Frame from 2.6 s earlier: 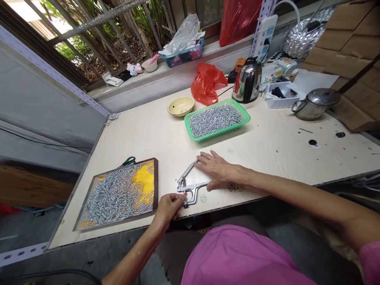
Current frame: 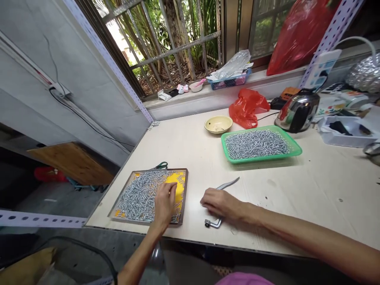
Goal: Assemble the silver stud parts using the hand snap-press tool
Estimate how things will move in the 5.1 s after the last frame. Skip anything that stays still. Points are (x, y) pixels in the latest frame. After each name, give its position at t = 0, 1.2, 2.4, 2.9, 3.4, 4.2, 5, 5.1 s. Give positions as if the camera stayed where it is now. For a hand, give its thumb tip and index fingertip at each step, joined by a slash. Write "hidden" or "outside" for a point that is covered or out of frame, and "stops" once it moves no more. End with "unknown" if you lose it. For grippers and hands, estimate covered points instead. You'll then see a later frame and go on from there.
silver hand snap-press pliers: (217, 207) (217, 207) (221, 207) (221, 208) (221, 208) (219, 208) (225, 206) (226, 207)
small silver stud: hidden (184, 185) hidden (211, 211) (212, 213) (212, 216) hidden hidden
left hand: (177, 188)/(179, 187) (185, 187)/(184, 190) (223, 243)/(228, 247) (214, 210)/(210, 213) (216, 211)/(208, 216) (216, 215)/(206, 220) (230, 213)/(232, 194) (231, 214)/(232, 194)
right hand: (206, 204)/(206, 206) (234, 213)/(230, 214) (235, 214)/(230, 213) (235, 216)/(230, 213) (235, 216)/(231, 214) (234, 217)/(227, 186) (238, 217)/(232, 191) (241, 217)/(239, 197)

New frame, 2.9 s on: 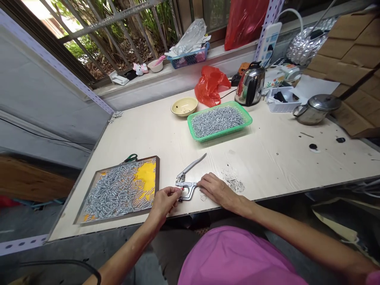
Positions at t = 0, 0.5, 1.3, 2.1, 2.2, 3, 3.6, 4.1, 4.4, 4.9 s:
silver hand snap-press pliers: (190, 186) (190, 186) (190, 187) (195, 183) (195, 184) (190, 189) (191, 192) stops
small silver stud: (181, 192) (182, 193) (182, 195) hidden hidden hidden hidden (170, 147) hidden hidden
left hand: (183, 190)/(181, 194) (185, 190)/(179, 196) (185, 193)/(178, 200) (198, 189)/(199, 172) (199, 189)/(199, 172) (206, 194)/(210, 184) (209, 206)/(216, 195) (179, 192)/(185, 181) (132, 176)/(137, 176) (133, 174)/(135, 177)
right hand: (202, 189)/(197, 188) (202, 189)/(198, 189) (202, 191)/(194, 166) (204, 190)/(198, 170) (207, 189)/(204, 173) (208, 177)/(209, 173) (181, 200)/(185, 201) (174, 150)/(168, 148) (207, 126)/(204, 120) (208, 173)/(201, 173)

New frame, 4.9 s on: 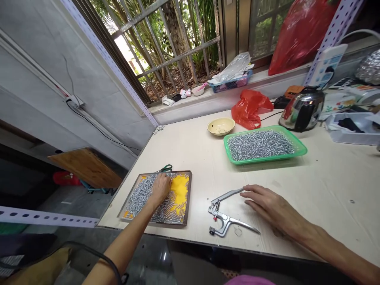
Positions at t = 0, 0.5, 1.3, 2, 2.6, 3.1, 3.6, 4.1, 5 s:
silver hand snap-press pliers: (224, 219) (224, 219) (226, 216) (226, 219) (226, 218) (233, 212) (232, 205) (222, 215) (223, 218)
small silver stud: hidden (174, 183) (215, 221) (218, 226) (217, 224) hidden hidden hidden hidden
left hand: (170, 181)/(170, 184) (175, 184)/(175, 186) (220, 218)/(213, 226) (224, 227)/(213, 234) (220, 221)/(216, 223) (237, 220)/(237, 201) (236, 210)/(235, 198) (253, 234)/(258, 221) (176, 196)/(175, 197)
right hand: (250, 201)/(241, 198) (247, 222)/(240, 218) (245, 224)/(244, 224) (243, 230)/(237, 202) (242, 224)/(231, 200) (246, 222)/(244, 206) (242, 212)/(242, 202) (233, 187)/(234, 187) (247, 151)/(244, 147)

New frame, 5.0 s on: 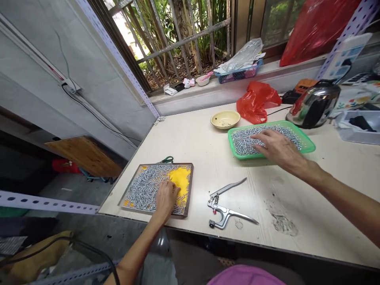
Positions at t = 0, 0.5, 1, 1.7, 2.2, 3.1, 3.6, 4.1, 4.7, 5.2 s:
silver hand snap-press pliers: (224, 211) (224, 211) (224, 208) (225, 213) (225, 213) (229, 199) (222, 205) (223, 209) stops
small silver stud: hidden (189, 191) (214, 211) (216, 220) (216, 219) hidden hidden hidden hidden hidden
left hand: (176, 187)/(175, 188) (191, 192)/(190, 194) (218, 209)/(213, 214) (220, 218)/(213, 226) (219, 217)/(215, 215) (232, 203)/(229, 196) (251, 226)/(253, 211) (253, 251)/(257, 243) (175, 187)/(176, 189) (211, 205)/(208, 207)
right hand: (253, 144)/(250, 140) (242, 202)/(238, 203) (240, 210)/(239, 213) (239, 223)/(231, 185) (239, 217)/(235, 200) (241, 199)/(241, 201) (242, 186)/(243, 185) (213, 212)/(218, 214) (240, 153)/(234, 152) (240, 215)/(242, 213)

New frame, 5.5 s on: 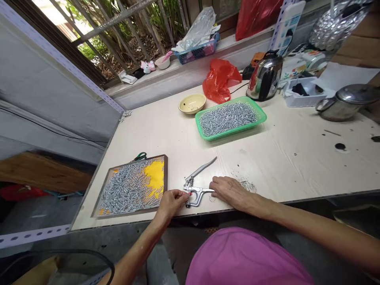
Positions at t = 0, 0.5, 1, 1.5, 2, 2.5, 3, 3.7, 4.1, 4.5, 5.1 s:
small silver stud: (189, 196) (189, 201) (190, 205) (189, 204) hidden hidden hidden hidden hidden hidden hidden
left hand: (191, 195)/(188, 199) (194, 199)/(189, 207) (194, 202)/(189, 210) (189, 200)/(185, 211) (205, 196)/(205, 177) (207, 190)/(206, 186) (214, 199)/(217, 187) (220, 209)/(223, 197) (207, 208)/(213, 198) (161, 188)/(164, 189) (166, 189)/(168, 187)
right hand: (214, 194)/(214, 192) (213, 195)/(213, 192) (210, 199)/(203, 171) (210, 196)/(209, 180) (214, 198)/(210, 178) (212, 188)/(213, 188) (212, 177)/(211, 173) (187, 204)/(191, 205) (178, 185)/(178, 188) (217, 127)/(214, 125) (212, 196)/(213, 196)

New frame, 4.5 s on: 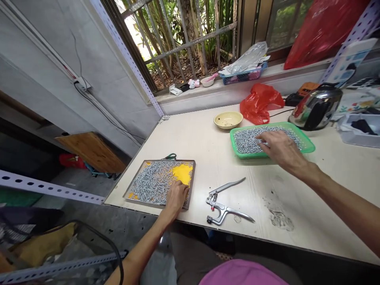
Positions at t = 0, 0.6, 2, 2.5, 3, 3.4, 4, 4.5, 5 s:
silver hand snap-press pliers: (222, 208) (220, 206) (221, 207) (220, 206) (224, 206) (227, 204) (213, 195) (217, 203) (218, 200)
small silver stud: hidden (193, 188) (214, 213) (213, 213) hidden hidden hidden hidden hidden
left hand: (187, 187)/(189, 189) (194, 189)/(194, 188) (220, 212)/(208, 219) (219, 212)/(208, 218) (227, 212)/(230, 198) (232, 210)/(234, 195) (233, 209)/(235, 195) (248, 226)/(248, 211) (236, 221)/(247, 212)
right hand: (259, 143)/(255, 141) (238, 212)/(239, 213) (238, 214)/(235, 198) (237, 211)/(235, 189) (238, 212)/(238, 198) (239, 210)/(240, 200) (237, 196)/(236, 187) (222, 187)/(222, 188) (196, 193)/(195, 195)

